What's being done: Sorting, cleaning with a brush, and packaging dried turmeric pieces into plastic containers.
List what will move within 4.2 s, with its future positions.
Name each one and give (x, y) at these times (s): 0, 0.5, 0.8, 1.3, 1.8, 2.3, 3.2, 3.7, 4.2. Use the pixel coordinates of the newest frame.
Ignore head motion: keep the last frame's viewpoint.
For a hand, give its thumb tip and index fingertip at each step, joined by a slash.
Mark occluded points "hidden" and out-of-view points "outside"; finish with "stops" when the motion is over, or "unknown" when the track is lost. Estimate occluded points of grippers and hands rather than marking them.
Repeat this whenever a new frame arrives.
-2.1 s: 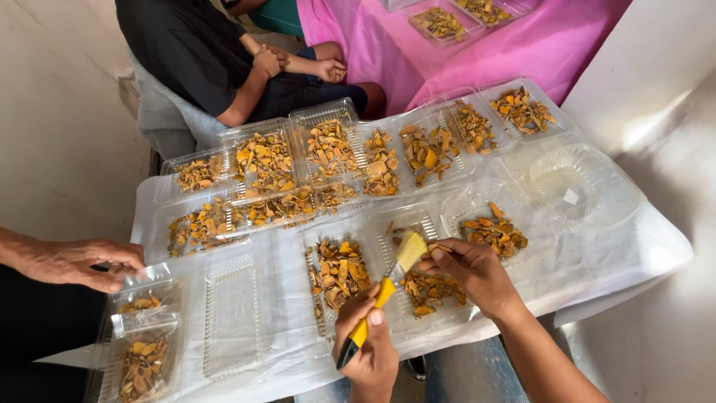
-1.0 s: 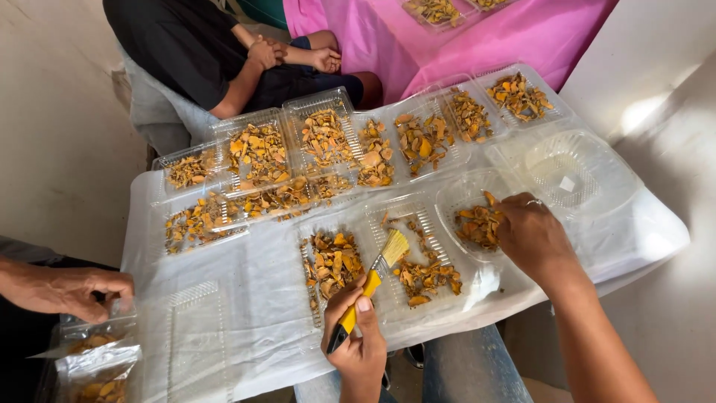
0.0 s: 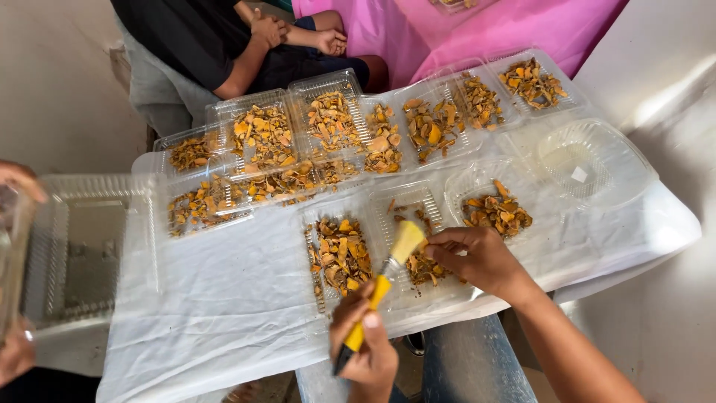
yellow-handled paintbrush: (379, 291) (392, 283) (363, 282) (343, 287) (352, 284) (389, 280) (367, 282) (349, 287) (356, 284)
dried turmeric piece: (424, 247) (453, 219) (514, 215) hidden hidden hidden hidden hidden hidden
dried turmeric piece: hidden hidden hidden hidden (408, 232) (422, 220) hidden hidden hidden
left hand: (373, 311)/(367, 297) (390, 295)/(389, 283) (362, 297)/(356, 283) (341, 302)/(334, 288) (348, 298)/(342, 284) (389, 300)/(385, 284) (365, 296)/(360, 279) (347, 300)/(340, 285) (353, 300)/(346, 286)
right hand: (429, 252)/(422, 247) (461, 229)/(455, 219) (511, 215)/(505, 207) (407, 221)/(401, 227) (413, 236)/(405, 223) (431, 235)/(422, 216) (520, 212)/(505, 198) (413, 223)/(401, 216) (408, 228)/(412, 234)

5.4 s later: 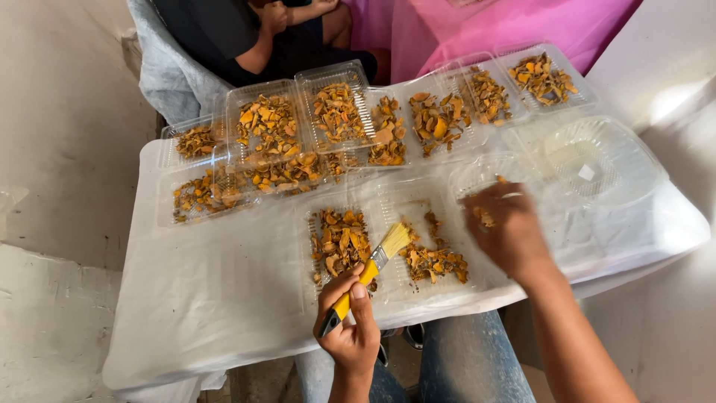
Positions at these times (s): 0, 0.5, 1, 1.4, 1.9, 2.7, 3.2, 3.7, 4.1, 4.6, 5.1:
yellow-handled paintbrush: (366, 275) (357, 280) (381, 282) (380, 274) (368, 278) (361, 284) (381, 291) (389, 293) (362, 285) (360, 282) (362, 279)
dried turmeric piece: hidden hidden hidden hidden hidden (420, 244) (434, 238) (434, 226) (518, 200) hidden hidden
left hand: (359, 291)/(354, 276) (351, 295)/(347, 280) (380, 300)/(375, 285) (385, 294)/(380, 280) (365, 291)/(360, 276) (357, 296)/(353, 282) (379, 308)/(374, 293) (391, 310)/(387, 296) (363, 303)/(358, 291) (361, 293)/(357, 280) (363, 292)/(359, 279)
right hand: (466, 217)/(460, 205) (415, 257)/(410, 251) (431, 242)/(429, 229) (437, 243)/(429, 227) (518, 222)/(505, 203) (429, 248)/(425, 251) (440, 241)/(431, 227) (442, 235)/(437, 220) (518, 208)/(519, 196) (447, 232)/(428, 208) (432, 232)/(433, 228)

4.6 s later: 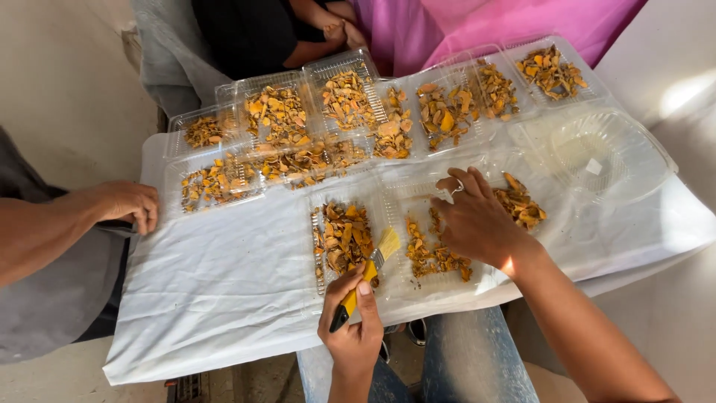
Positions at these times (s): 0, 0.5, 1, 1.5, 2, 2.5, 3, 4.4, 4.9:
yellow-handled paintbrush: (366, 276) (368, 274) (392, 271) (365, 271) (355, 279) (361, 283) (396, 283) (376, 275) (374, 277)
dried turmeric piece: hidden hidden hidden hidden hidden (414, 238) (440, 231) hidden hidden
left hand: (367, 288)/(362, 275) (369, 287)/(365, 274) (390, 284)/(384, 273) (365, 283)/(360, 269) (357, 292)/(351, 280) (358, 296)/(355, 284) (391, 299)/(388, 285) (376, 282)/(373, 274) (373, 285)/(370, 274)
right hand: (454, 227)/(434, 203) (438, 228)/(440, 224) (432, 232)/(435, 231) (475, 228)/(477, 223) (421, 242)/(421, 234) (419, 243)/(418, 239) (448, 238)/(440, 229) (469, 253)/(457, 246) (460, 225)/(426, 216)

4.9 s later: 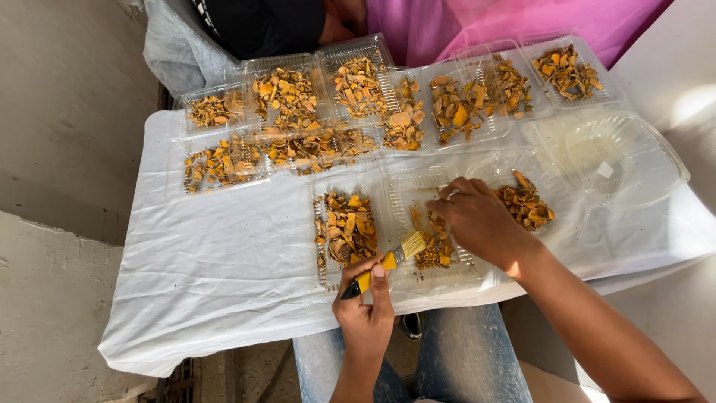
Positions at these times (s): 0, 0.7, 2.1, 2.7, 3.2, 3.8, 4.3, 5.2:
yellow-handled paintbrush: (383, 265) (398, 262) (378, 269) (380, 261) (377, 264) (373, 267) (416, 271) (380, 263)
dried turmeric piece: hidden hidden (441, 230) (504, 218) hidden hidden hidden hidden
dried turmeric piece: hidden hidden hidden hidden hidden (436, 221) (455, 218) hidden
left hand: (381, 273)/(378, 262) (392, 282)/(387, 267) (375, 287)/(369, 275) (381, 276)/(376, 263) (375, 278)/(370, 265) (370, 286)/(367, 271) (411, 295)/(407, 281) (381, 277)/(377, 264)
right hand: (468, 219)/(433, 208) (457, 225)/(450, 211) (452, 241)/(447, 232) (508, 217)/(508, 209) (460, 240)/(439, 216) (441, 233)/(433, 221) (454, 227)/(440, 213) (464, 243)/(450, 226)

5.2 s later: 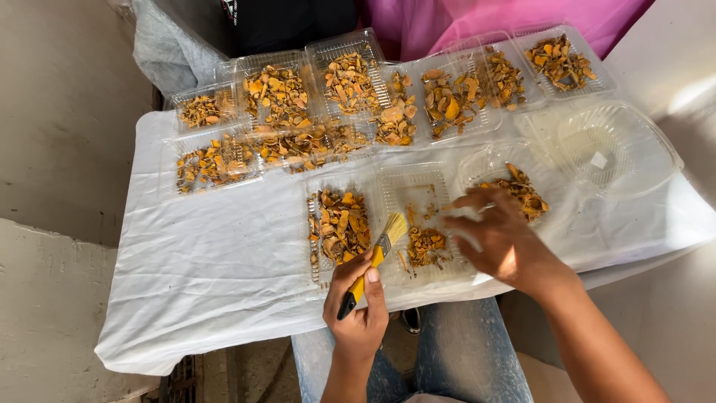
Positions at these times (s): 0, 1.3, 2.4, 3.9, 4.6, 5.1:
yellow-handled paintbrush: (373, 261) (398, 280) (376, 268) (409, 271) (370, 267) (357, 269)
dried turmeric piece: hidden (437, 217) (522, 196) hidden hidden hidden
dried turmeric piece: hidden hidden hidden (439, 217) (507, 209) hidden
left hand: (374, 275)/(370, 262) (397, 294)/(393, 285) (380, 279)/(375, 267) (406, 294)/(401, 282) (369, 280)/(365, 267) (355, 282)/(352, 270)
right hand: (459, 238)/(444, 221) (448, 230)/(441, 215) (527, 207)/(518, 193) (443, 228)/(436, 217) (513, 211)/(515, 202) (417, 254)/(410, 239)

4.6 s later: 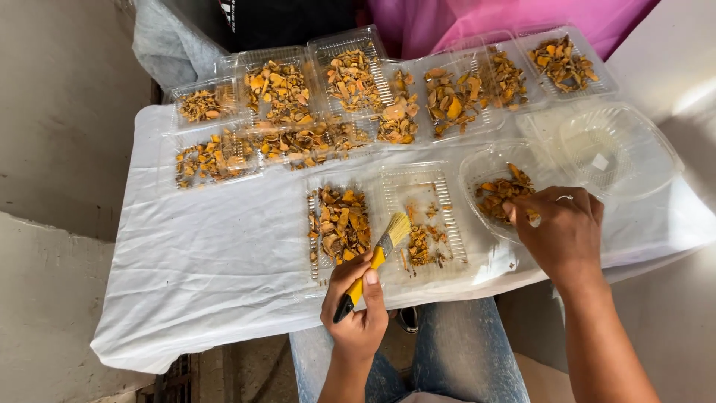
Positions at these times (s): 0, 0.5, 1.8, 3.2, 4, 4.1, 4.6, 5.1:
yellow-handled paintbrush: (373, 263) (360, 265) (398, 266) (349, 266) (378, 269) (371, 264) (389, 268) (402, 265)
dried turmeric piece: hidden hidden hidden hidden (439, 215) (438, 213) (444, 206) (440, 200)
left hand: (372, 277)/(368, 264) (358, 279)/(355, 266) (395, 280)/(393, 268) (347, 277)/(342, 266) (376, 281)/(373, 268) (365, 283)/(360, 268) (387, 283)/(384, 269) (402, 278)/(398, 265)
right hand: (515, 210)/(518, 201) (418, 251)/(411, 237) (456, 228)/(447, 215) (417, 249)/(419, 241) (443, 228)/(439, 218) (443, 227)/(440, 217) (453, 220)/(449, 208) (446, 214)/(445, 201)

